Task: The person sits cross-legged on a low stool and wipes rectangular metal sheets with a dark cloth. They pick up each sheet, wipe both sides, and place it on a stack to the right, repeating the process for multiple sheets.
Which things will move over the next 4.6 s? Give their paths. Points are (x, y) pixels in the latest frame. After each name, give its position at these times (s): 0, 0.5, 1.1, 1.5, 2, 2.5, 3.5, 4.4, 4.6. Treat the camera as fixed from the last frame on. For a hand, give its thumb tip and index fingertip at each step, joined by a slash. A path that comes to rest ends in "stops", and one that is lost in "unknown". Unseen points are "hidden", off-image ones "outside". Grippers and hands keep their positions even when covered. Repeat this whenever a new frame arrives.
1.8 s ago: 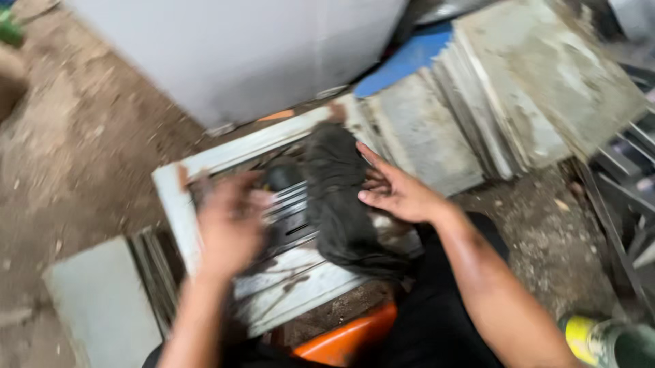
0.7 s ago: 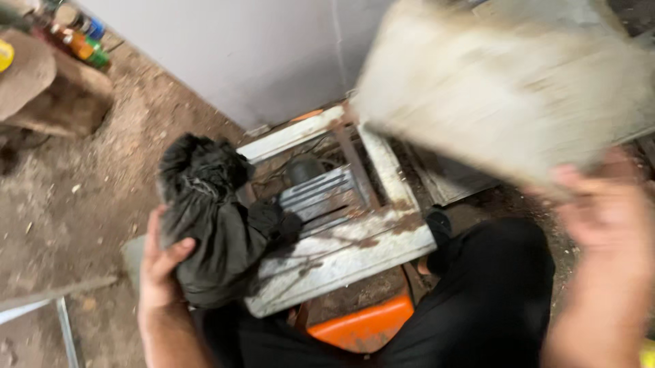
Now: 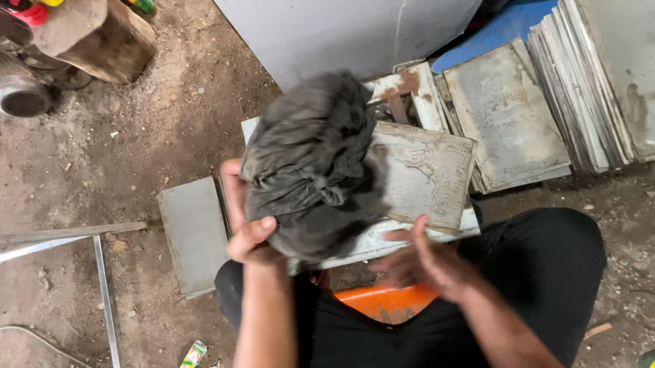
dark cloth: (310, 164) (385, 208) (332, 162) (405, 168) (366, 169) (332, 175) (363, 224) (438, 179) (336, 145)
rectangular metal sheet: (399, 176) (399, 176) (399, 176) (385, 161) (383, 164) (383, 166) (378, 164) (381, 184) (393, 185)
left hand: (264, 224)/(251, 169) (346, 209)/(316, 177) (338, 167)/(313, 131) (417, 203)/(405, 167) (373, 198)/(368, 179) (345, 201)/(320, 183) (359, 232)/(359, 190) (431, 200)/(431, 168) (344, 145)/(326, 127)
right hand: (420, 213)/(382, 236) (399, 167)/(383, 181) (547, 134)/(493, 130) (448, 164)/(471, 161) (450, 167)/(479, 168) (446, 164)/(475, 164) (448, 167)/(470, 162) (431, 207)/(475, 187) (430, 208)/(493, 188)

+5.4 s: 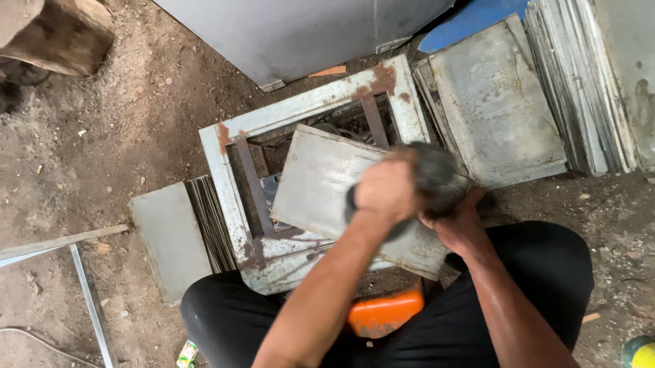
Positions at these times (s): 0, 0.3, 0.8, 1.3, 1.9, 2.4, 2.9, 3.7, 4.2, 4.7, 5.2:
dark cloth: (422, 184) (325, 156) (350, 182) (388, 192) (392, 198) (422, 215) (212, 225) (229, 228) (357, 192) (306, 202) (303, 204)
rectangular metal sheet: (366, 199) (375, 206) (368, 204) (368, 203) (370, 201) (370, 193) (406, 178) (378, 174) (398, 183) (392, 187) (398, 183)
left hand: (420, 196)/(404, 169) (346, 160)/(322, 142) (352, 187)/(341, 155) (373, 204)/(373, 162) (390, 208)/(376, 173) (401, 224)/(395, 201) (204, 206)/(180, 196) (230, 211)/(211, 194) (356, 210)/(348, 185) (320, 212)/(284, 190) (307, 208)/(287, 181)
right hand: (419, 212)/(480, 183) (416, 210)/(481, 181) (419, 210)/(479, 182) (422, 210)/(457, 184) (425, 206)/(468, 177) (435, 203)/(477, 171) (470, 165)/(487, 136) (346, 222)/(357, 179) (424, 195)/(509, 179) (416, 192)/(499, 169) (421, 195)/(505, 171)

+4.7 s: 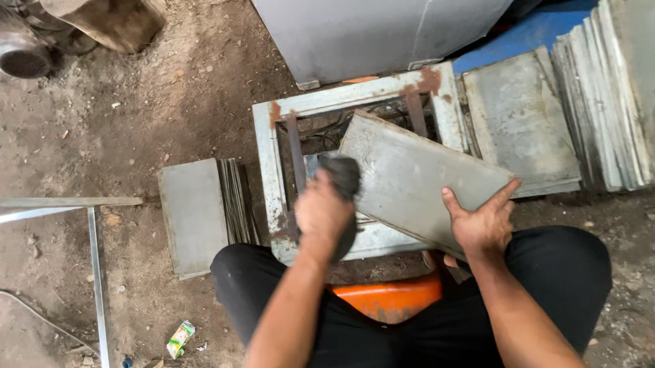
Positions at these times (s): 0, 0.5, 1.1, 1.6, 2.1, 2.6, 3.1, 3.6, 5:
dark cloth: (338, 189) (335, 190) (354, 156) (347, 197) (339, 178) (384, 192) (434, 176) (420, 201) (456, 221)
rectangular metal sheet: (420, 186) (425, 184) (421, 187) (417, 201) (419, 199) (419, 200) (417, 195) (415, 192) (399, 181)
left hand: (350, 200)/(319, 176) (339, 194)/(322, 168) (355, 143)/(336, 132) (354, 201)/(335, 181) (344, 178)/(327, 167) (395, 181)/(375, 179) (441, 179)/(419, 162) (420, 217)/(404, 186) (435, 221)/(425, 196)
right hand: (443, 192)/(522, 178) (447, 196)/(528, 182) (447, 198)/(531, 180) (449, 193)/(507, 189) (449, 189)/(507, 190) (452, 189)/(508, 189) (450, 185)/(505, 187) (447, 183)/(501, 188) (451, 179)/(482, 181)

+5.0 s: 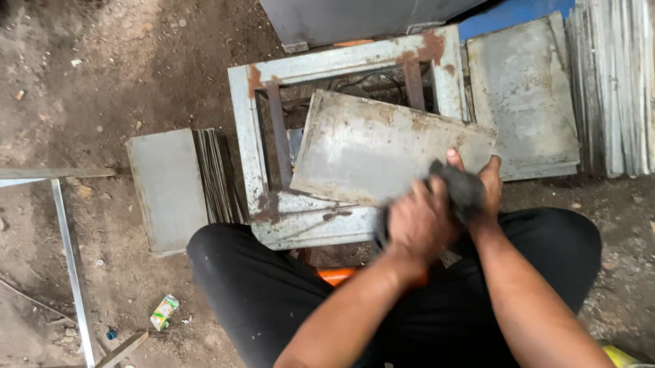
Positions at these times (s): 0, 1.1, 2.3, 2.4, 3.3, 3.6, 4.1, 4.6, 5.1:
dark cloth: (450, 199) (386, 151) (412, 129) (461, 145) (345, 143) (391, 142) (286, 147) (406, 170) (243, 184)
rectangular metal sheet: (392, 155) (387, 165) (383, 170) (383, 169) (376, 189) (374, 183) (375, 186) (381, 189) (421, 176)
left hand: (428, 199)/(419, 173) (386, 171)/(372, 150) (414, 144)/(404, 119) (459, 144)/(455, 117) (341, 168)/(345, 126) (385, 159)/(404, 125) (286, 147)/(271, 111) (403, 165)/(393, 138) (234, 155)/(221, 143)
right hand: (447, 154)/(479, 156) (443, 153)/(469, 144) (453, 153)/(468, 158) (456, 155)/(474, 148) (441, 155)/(474, 152) (442, 156)/(475, 153) (446, 149)/(467, 151) (461, 163)/(478, 159) (504, 145)/(522, 150)

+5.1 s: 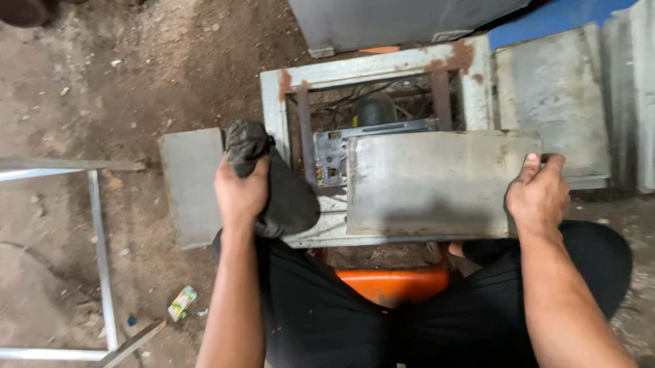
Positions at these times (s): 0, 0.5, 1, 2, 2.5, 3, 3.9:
dark cloth: (271, 184) (368, 219) (361, 221) (367, 177) (365, 138) (316, 232) (371, 185)
rectangular metal sheet: (442, 184) (453, 186) (449, 180) (445, 178) (439, 168) (421, 152) (443, 169)
left hand: (265, 156)/(253, 145) (378, 242)/(363, 207) (357, 233)/(351, 213) (369, 180)/(356, 158) (369, 126)/(353, 104) (319, 230)/(317, 207) (395, 193)/(381, 164)
right hand: (529, 157)/(546, 162) (392, 183)/(402, 149) (390, 182)/(398, 148) (391, 191)/(400, 164) (388, 177)/(391, 141) (369, 160)/(401, 126) (462, 186)/(552, 178)

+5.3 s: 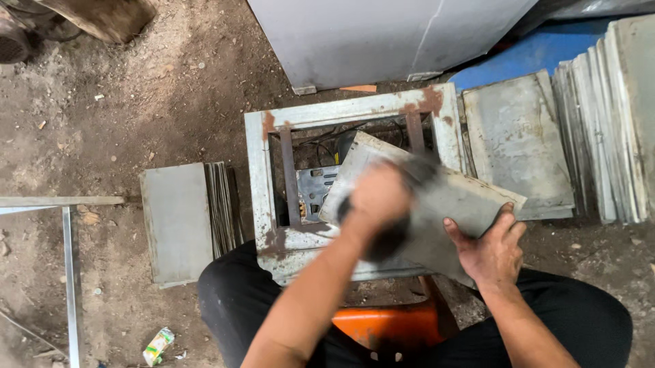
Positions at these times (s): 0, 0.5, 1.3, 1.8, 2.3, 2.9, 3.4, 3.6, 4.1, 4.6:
dark cloth: (394, 204) (441, 197) (332, 220) (332, 224) (461, 207) (427, 204) (471, 203) (367, 203) (450, 262) (384, 269)
rectangular metal sheet: (420, 208) (416, 207) (418, 207) (419, 207) (405, 205) (399, 205) (394, 203) (401, 207) (456, 195) (506, 131)
left hand: (400, 186)/(390, 171) (434, 199)/(430, 184) (335, 219)/(315, 192) (333, 210)/(311, 197) (463, 215)/(453, 197) (422, 195)/(414, 179) (465, 217)/(455, 188) (363, 189)/(349, 178) (450, 268)/(431, 234) (290, 157)/(298, 141)
right hand: (447, 226)/(514, 204) (447, 229)/(514, 208) (446, 213)/(503, 198) (451, 214)/(503, 201) (468, 214)/(497, 206) (465, 214)/(488, 205) (461, 212)/(484, 206) (466, 207)/(492, 198) (556, 180)/(546, 199) (606, 59)/(611, 47)

